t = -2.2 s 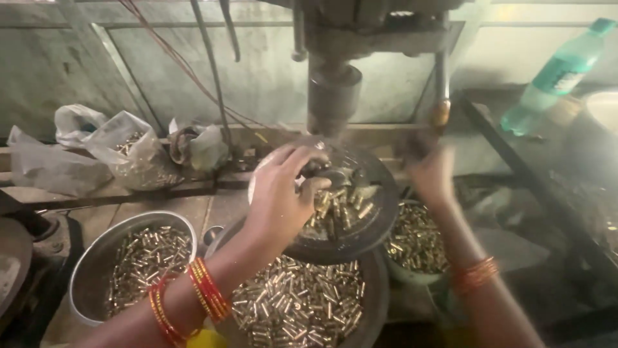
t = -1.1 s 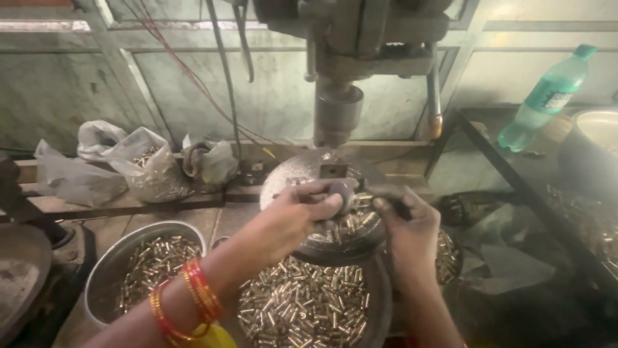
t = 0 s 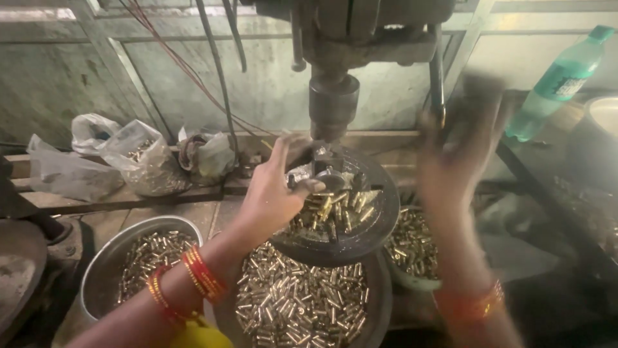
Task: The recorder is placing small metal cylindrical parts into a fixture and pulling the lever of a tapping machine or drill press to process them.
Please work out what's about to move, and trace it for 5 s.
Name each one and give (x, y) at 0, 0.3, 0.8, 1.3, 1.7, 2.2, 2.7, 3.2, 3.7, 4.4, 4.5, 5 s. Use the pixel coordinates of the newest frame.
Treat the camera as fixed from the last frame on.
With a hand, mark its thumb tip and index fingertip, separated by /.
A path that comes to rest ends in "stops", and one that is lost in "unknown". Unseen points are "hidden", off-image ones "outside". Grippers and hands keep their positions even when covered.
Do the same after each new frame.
round metal holding jig: (329, 183) (341, 195) (334, 179) (332, 182) (310, 185) (339, 193) (333, 187) (333, 188) (333, 172) (343, 181) (337, 173) (330, 184)
orange-tipped drill press lever: (437, 85) (437, 85) (437, 85) (437, 85) (437, 85) (437, 85) (437, 85) (437, 85) (437, 85) (457, 80) (447, 77) (447, 77)
small brass cylinders: hidden hidden hidden hidden (423, 196) (361, 199) (336, 170) (334, 173) hidden hidden hidden hidden
left hand: (324, 183)/(302, 134) (328, 196)/(309, 149) (329, 183)/(329, 162) (338, 186)/(341, 171) (314, 193)/(323, 176) (338, 199)/(350, 182) (331, 197)/(337, 175) (327, 195)/(327, 174) (332, 172)/(303, 117) (336, 182)/(321, 156) (330, 180)/(329, 158) (341, 193)/(341, 179)
right hand: (421, 115)/(460, 81) (428, 49)/(430, 46) (403, 150)/(397, 154) (384, 228)/(383, 227) (422, 200)/(424, 194) (369, 200)/(364, 186) (367, 195)/(363, 182) (368, 201)/(359, 190) (425, 77)/(456, 48) (423, 110)/(420, 116) (405, 166)/(400, 167) (395, 237)/(395, 232)

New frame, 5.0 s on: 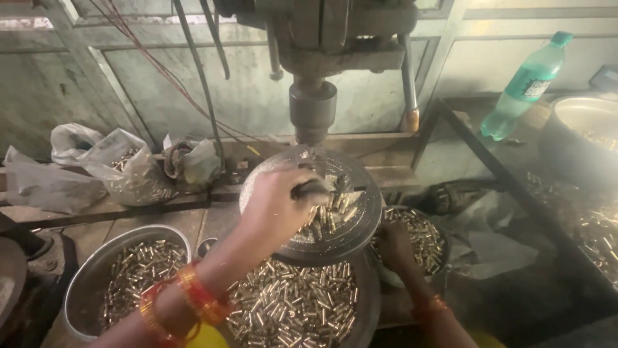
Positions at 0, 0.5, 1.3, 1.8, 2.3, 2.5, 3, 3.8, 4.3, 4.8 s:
round metal holding jig: (313, 190) (313, 186) (318, 187) (316, 190) (319, 202) (309, 188) (314, 183) (316, 186) (314, 190) (312, 197)
small brass cylinders: hidden hidden hidden (389, 194) (341, 201) (314, 175) hidden hidden hidden hidden
left hand: (323, 198)/(323, 185) (316, 190)/(325, 169) (324, 191)/(328, 170) (319, 201)/(326, 167) (319, 205)/(323, 199) (309, 197)/(306, 178) (308, 185)/(288, 141) (312, 190)/(309, 169) (321, 197)/(325, 182) (315, 206)/(325, 186)
right hand: (379, 237)/(378, 233) (370, 240)/(367, 233) (385, 230)/(384, 225) (401, 201)/(397, 189) (347, 204)/(347, 190) (353, 198)/(351, 183) (392, 138)/(414, 125) (384, 139)/(378, 131) (378, 232)/(380, 233) (393, 196)/(386, 193)

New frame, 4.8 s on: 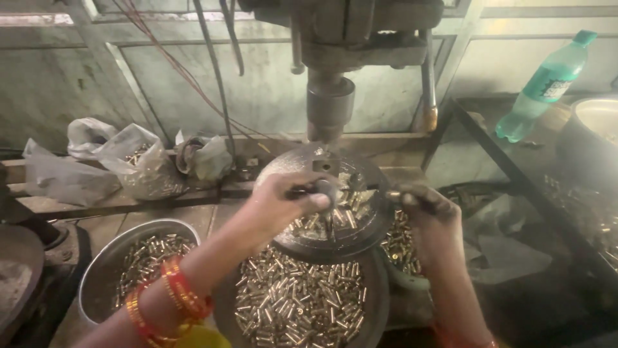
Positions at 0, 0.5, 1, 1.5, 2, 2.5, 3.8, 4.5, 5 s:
orange-tipped drill press lever: (428, 89) (428, 89) (428, 89) (428, 89) (433, 55) (423, 86) stops
small brass cylinders: (393, 195) (355, 199) (329, 172) hidden hidden hidden hidden hidden hidden
left hand: (326, 204)/(336, 184) (332, 201)/(346, 195) (319, 195)/(325, 173) (315, 186)/(294, 142) (313, 194)/(299, 164) (327, 190)/(329, 173) (329, 197)/(334, 183) (317, 187)/(300, 142) (324, 194)/(306, 151)
right hand: (405, 196)/(397, 192) (365, 202)/(364, 190) (365, 200)/(359, 184) (401, 110)/(427, 82) (404, 54)/(418, 38) (395, 221)/(390, 221) (365, 196)/(364, 176) (406, 137)/(425, 115) (403, 46)/(413, 38)

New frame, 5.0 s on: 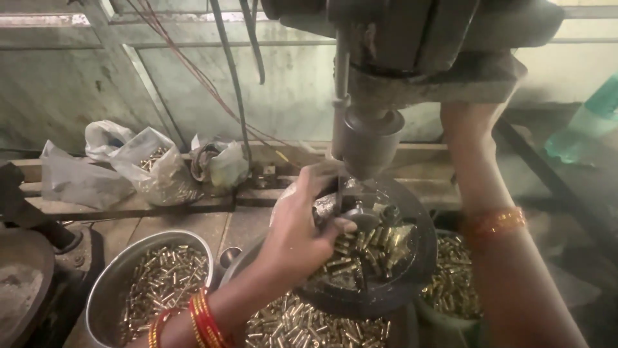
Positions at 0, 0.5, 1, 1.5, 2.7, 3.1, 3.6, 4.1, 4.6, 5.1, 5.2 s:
round metal holding jig: (360, 221) (347, 205) (347, 220) (322, 213) (350, 215) (357, 221) (359, 229) (350, 208) (353, 222) (350, 215) (351, 213)
orange-tipped drill press lever: (495, 111) (495, 111) (495, 111) (495, 111) (495, 111) (495, 111) (495, 111) (495, 111) (496, 60) (481, 104) (487, 107)
left hand: (351, 220)/(332, 170) (346, 214)/(346, 187) (356, 231)/(360, 210) (326, 227)/(328, 205) (352, 220)/(364, 211) (351, 217)/(361, 226) (359, 232)/(364, 223) (343, 212)/(349, 193) (342, 224)/(332, 169) (338, 215)/(329, 182) (343, 216)/(345, 187)
right hand: (450, 51)/(461, 42) (424, 173)/(419, 173) (421, 246)/(421, 233) (415, 235)/(412, 243) (400, 227)/(415, 198) (407, 226)/(424, 199) (395, 228)/(414, 196) (386, 228)/(387, 211) (458, 65)/(479, 42) (439, 121)/(439, 119) (434, 172)/(430, 165)

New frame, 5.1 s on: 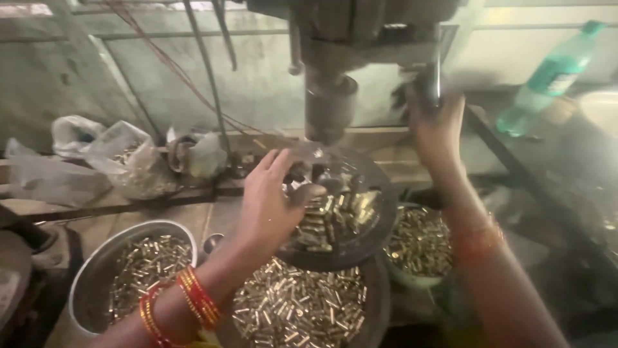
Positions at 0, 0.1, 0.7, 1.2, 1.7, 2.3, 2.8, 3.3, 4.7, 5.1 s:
round metal holding jig: (327, 186) (329, 183) (323, 184) (323, 185) (327, 190) (327, 178) (327, 189) (330, 185) (324, 191) (309, 188)
orange-tipped drill press lever: (434, 77) (438, 79) (438, 79) (438, 79) (438, 79) (438, 79) (446, 33) (438, 80) stops
small brass cylinders: hidden hidden hidden hidden (350, 189) (329, 165) hidden hidden hidden hidden
left hand: (317, 186)/(307, 156) (321, 186)/(322, 160) (335, 194)/(335, 179) (320, 186)/(335, 179) (323, 184)/(333, 196) (320, 180)/(313, 167) (325, 191)/(306, 139) (317, 184)/(308, 151) (324, 192)/(343, 173) (312, 199)/(320, 179)
right hand: (407, 101)/(407, 98) (405, 149)/(402, 143) (406, 220)/(405, 216) (378, 195)/(371, 178) (366, 196)/(362, 172) (360, 199)/(354, 177) (414, 44)/(421, 23) (410, 105)/(409, 98) (364, 189)/(362, 180) (350, 176)/(349, 166)

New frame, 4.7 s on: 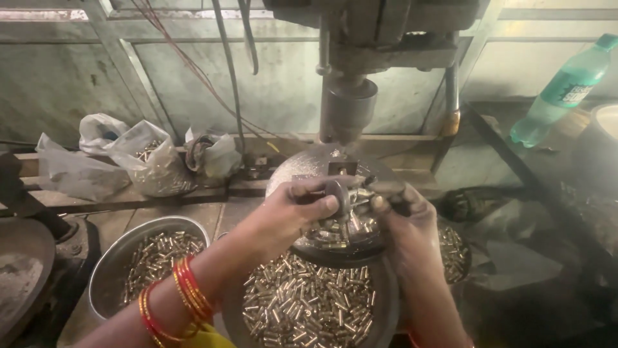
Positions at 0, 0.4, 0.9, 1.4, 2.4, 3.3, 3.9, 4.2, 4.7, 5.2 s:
round metal holding jig: (336, 198) (321, 195) (318, 190) (340, 188) (343, 192) (334, 189) (338, 192) (335, 195) (339, 198) (332, 192)
orange-tipped drill press lever: (452, 96) (452, 96) (452, 96) (452, 96) (457, 51) (451, 92) stops
small brass cylinders: hidden hidden hidden hidden hidden hidden (361, 194) (356, 198) (363, 201) (336, 177)
left hand: (336, 200)/(355, 182) (324, 206)/(332, 186) (321, 201)/(326, 175) (336, 192)/(347, 172) (334, 195)/(318, 144) (340, 196)/(343, 180) (333, 192)/(350, 186) (331, 193)/(341, 202) (330, 191)/(346, 203) (324, 194)/(329, 185)
right hand: (374, 199)/(373, 189) (361, 185)/(360, 175) (347, 193)/(357, 178) (383, 200)/(378, 186) (416, 49)/(423, 42) (407, 222)/(398, 227) (375, 201)/(374, 188) (382, 202)/(374, 190) (377, 206)/(378, 193) (373, 207)/(373, 190)

